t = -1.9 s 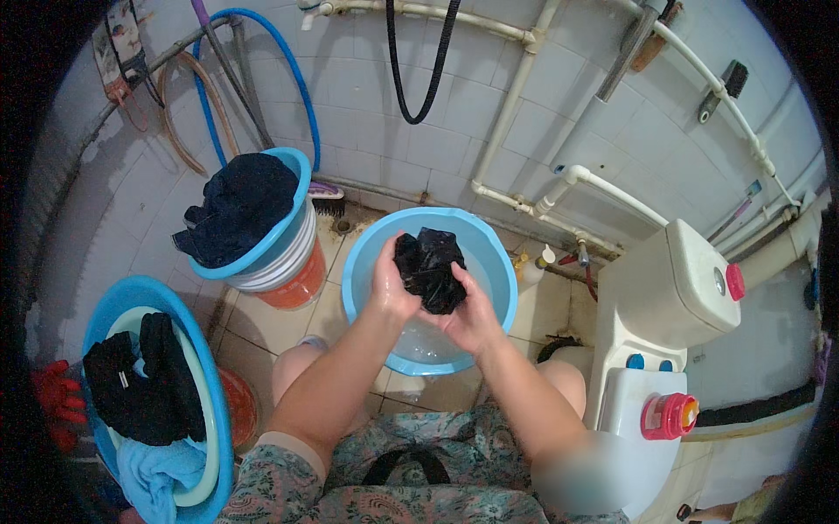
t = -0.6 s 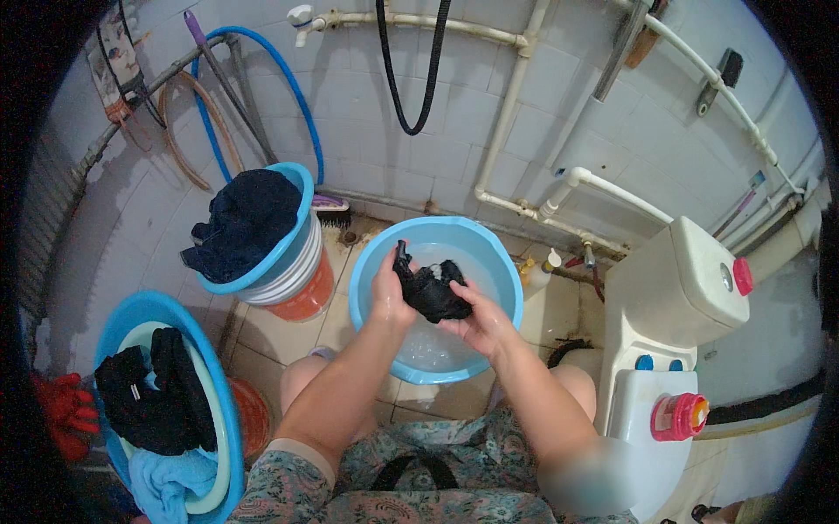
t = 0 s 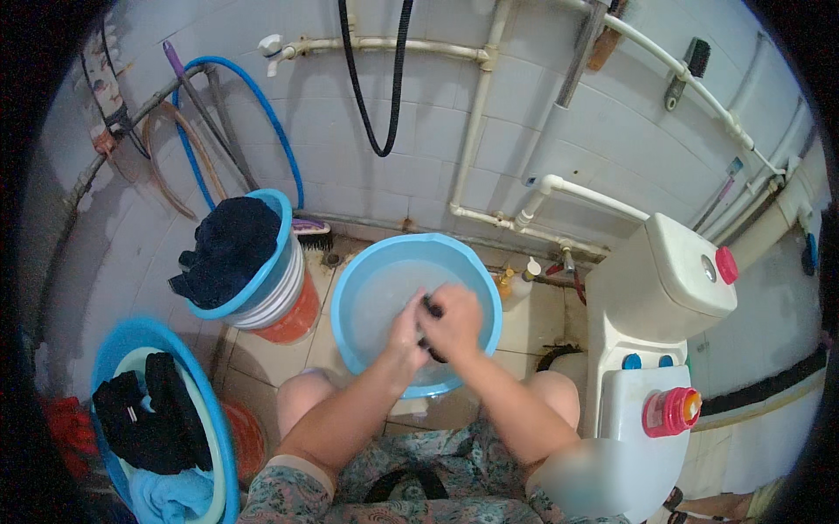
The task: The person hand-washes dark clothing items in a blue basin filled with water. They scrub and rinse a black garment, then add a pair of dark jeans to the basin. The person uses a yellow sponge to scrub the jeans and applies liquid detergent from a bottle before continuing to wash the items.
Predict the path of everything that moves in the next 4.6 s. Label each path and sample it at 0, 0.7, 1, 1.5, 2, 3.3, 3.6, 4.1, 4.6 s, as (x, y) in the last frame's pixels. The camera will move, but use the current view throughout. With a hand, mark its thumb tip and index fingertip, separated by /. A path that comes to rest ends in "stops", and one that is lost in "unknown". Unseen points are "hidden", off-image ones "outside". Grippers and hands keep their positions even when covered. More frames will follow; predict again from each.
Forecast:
small black garment: (433, 321) (409, 312) (404, 310) (435, 300) (456, 317) (440, 311) (443, 306) (441, 308) (436, 316)
left hand: (421, 288)/(440, 291) (381, 273)/(389, 283) (379, 273)/(387, 285) (411, 267)/(430, 273) (452, 293)/(468, 297) (431, 283)/(437, 289) (413, 268)/(428, 279) (429, 295)/(448, 294) (425, 284)/(439, 289)
right hand: (419, 308)/(431, 307) (428, 291)/(412, 298) (422, 284)/(414, 288) (469, 277)/(461, 282) (451, 302)/(458, 304) (457, 288)/(464, 285) (468, 285)/(459, 285) (430, 298)/(442, 296) (453, 289)/(451, 287)

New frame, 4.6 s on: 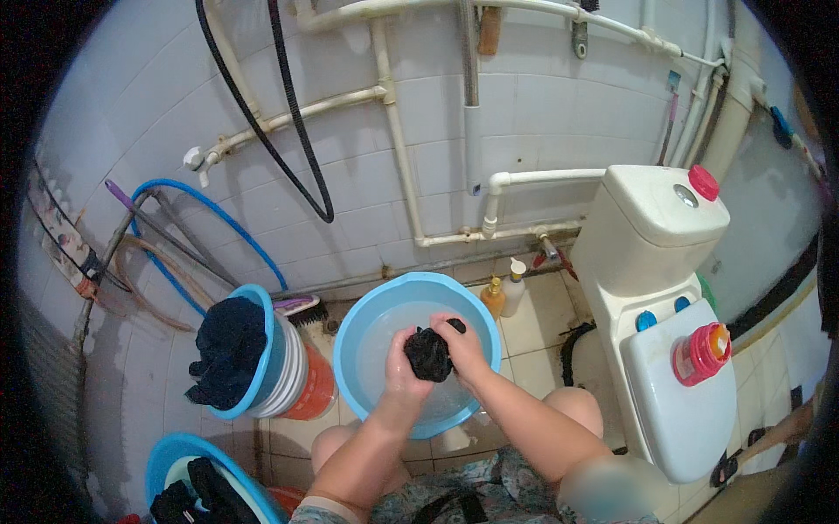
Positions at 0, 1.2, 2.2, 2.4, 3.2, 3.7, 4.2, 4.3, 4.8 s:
small black garment: (429, 354) (443, 357) (430, 353) (428, 361) (436, 353) (423, 326) (418, 344) (431, 350) (433, 358)
left hand: (408, 327)/(423, 327) (421, 336)/(437, 334) (421, 324)/(440, 326) (421, 331)/(436, 335) (391, 314)/(408, 313) (415, 312)/(438, 314) (424, 343)/(439, 338) (426, 331)/(439, 325) (405, 334)/(431, 326)
right hand: (435, 323)/(433, 321) (448, 335)/(448, 328) (415, 383)/(421, 376) (417, 412)/(421, 406) (439, 341)/(446, 324) (418, 369)/(417, 349) (407, 366)/(419, 367) (429, 333)/(439, 334) (451, 343)/(441, 341)

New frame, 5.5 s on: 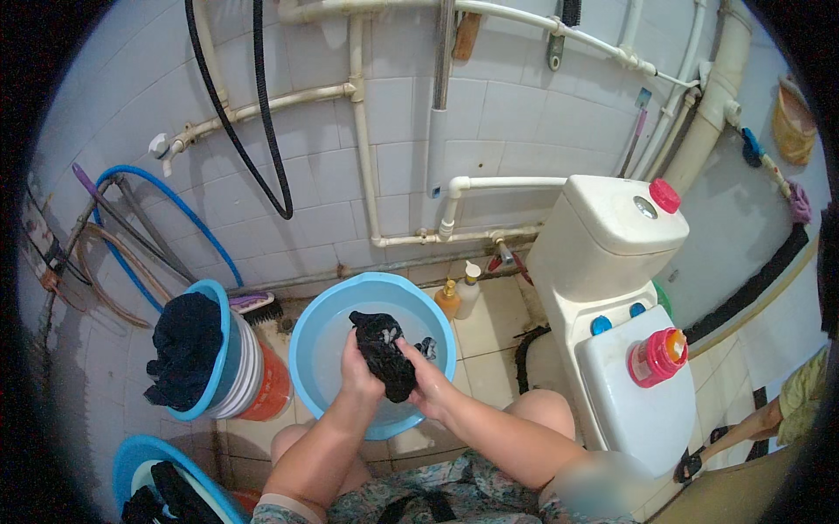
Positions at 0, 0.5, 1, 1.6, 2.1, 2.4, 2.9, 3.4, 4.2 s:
small black garment: (384, 352) (381, 349) (376, 348) (406, 329) (379, 373) (397, 348) (394, 314) (427, 327) (398, 328)
left hand: (361, 327)/(380, 322) (353, 322)/(375, 315) (342, 321)/(371, 311) (371, 317)/(406, 322) (375, 335)/(397, 333) (367, 320)/(389, 319) (325, 314)/(326, 303) (382, 329)/(374, 296) (389, 349)/(389, 318)
right hand: (402, 342)/(386, 352) (414, 337)/(390, 345) (403, 341)/(376, 353) (411, 356)/(400, 335) (379, 352)/(389, 356) (408, 316)/(406, 315) (449, 293)/(447, 283) (463, 277)/(421, 291) (455, 288)/(450, 286)

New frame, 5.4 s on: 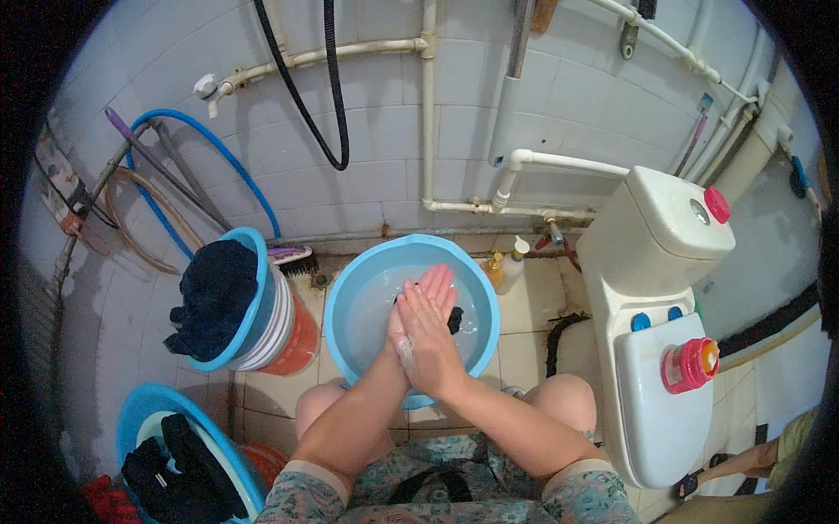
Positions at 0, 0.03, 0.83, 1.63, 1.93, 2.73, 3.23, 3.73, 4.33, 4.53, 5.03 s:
small black garment: (450, 318) (455, 315) (418, 331) (403, 334) (411, 337) (449, 327) (412, 323) (418, 325) (424, 327) (399, 306) (418, 324)
left hand: (420, 290)/(444, 270) (414, 289)/(438, 269) (453, 303)/(470, 289) (425, 287)/(441, 277) (451, 300)/(468, 291) (419, 296)/(438, 284) (441, 297)/(464, 287) (444, 299)/(467, 289) (457, 308)/(477, 296) (427, 303)/(442, 287) (453, 304)/(472, 295)
right hand: (438, 300)/(440, 274) (437, 299)/(439, 274) (451, 290)/(454, 265) (431, 308)/(434, 282) (434, 313)/(435, 286) (428, 328)/(423, 299) (453, 290)/(458, 265) (449, 310)/(448, 278) (465, 286)/(462, 263) (432, 319)/(426, 290) (460, 289)/(459, 264)

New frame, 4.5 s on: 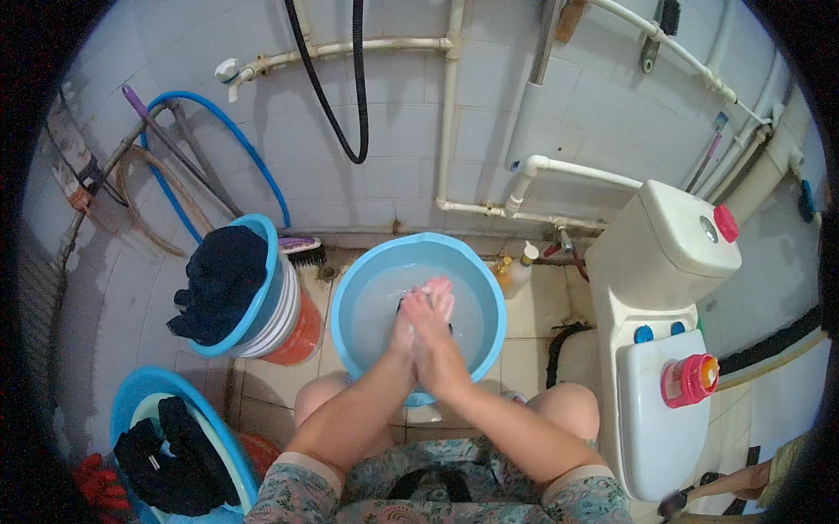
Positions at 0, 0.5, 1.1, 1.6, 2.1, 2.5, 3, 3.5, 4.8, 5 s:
small black garment: (404, 304) (421, 323) (452, 304) (461, 304) (448, 291) (443, 303) (444, 301) (437, 309) (448, 306) (444, 305)
left hand: (432, 302)/(447, 287) (458, 305)/(477, 296) (461, 299)/(477, 307) (445, 312)/(441, 286) (434, 293)/(431, 264) (430, 284)/(456, 281) (412, 267)/(438, 268) (418, 266)/(443, 279) (425, 278)/(439, 281) (432, 278)/(449, 283)
right hand: (436, 318)/(431, 289) (466, 289)/(466, 265) (483, 292)/(476, 285) (507, 261)/(489, 270) (485, 270)/(465, 271) (399, 354)/(407, 346) (467, 287)/(453, 280) (449, 295)/(446, 292) (457, 291)/(468, 280) (412, 341)/(404, 335)

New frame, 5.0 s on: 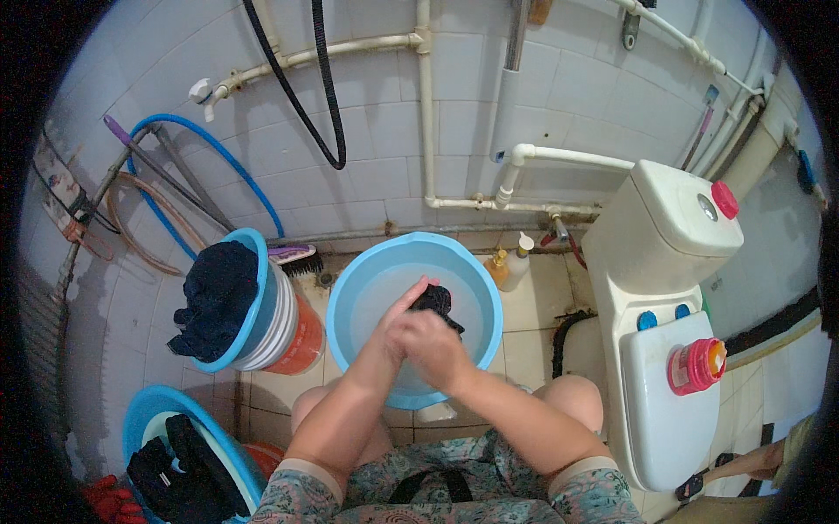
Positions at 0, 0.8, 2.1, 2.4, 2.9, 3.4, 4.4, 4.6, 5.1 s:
small black garment: (434, 307) (435, 316) (436, 316) (436, 304) (443, 301) (425, 300) (447, 320) (436, 310) (439, 309)
left hand: (421, 279)/(438, 283) (418, 281)/(421, 283) (420, 287)/(431, 288) (413, 274)/(417, 264) (427, 286)/(453, 288) (392, 262)/(423, 264) (430, 301)/(450, 297) (412, 290)/(435, 285) (426, 275)/(443, 280)
right hand: (403, 345)/(394, 339) (456, 284)/(436, 288) (454, 284)/(456, 269) (459, 285)/(443, 279) (427, 333)/(431, 328) (455, 286)/(434, 283) (465, 275)/(455, 289) (474, 279)/(445, 287) (425, 308)/(437, 295)

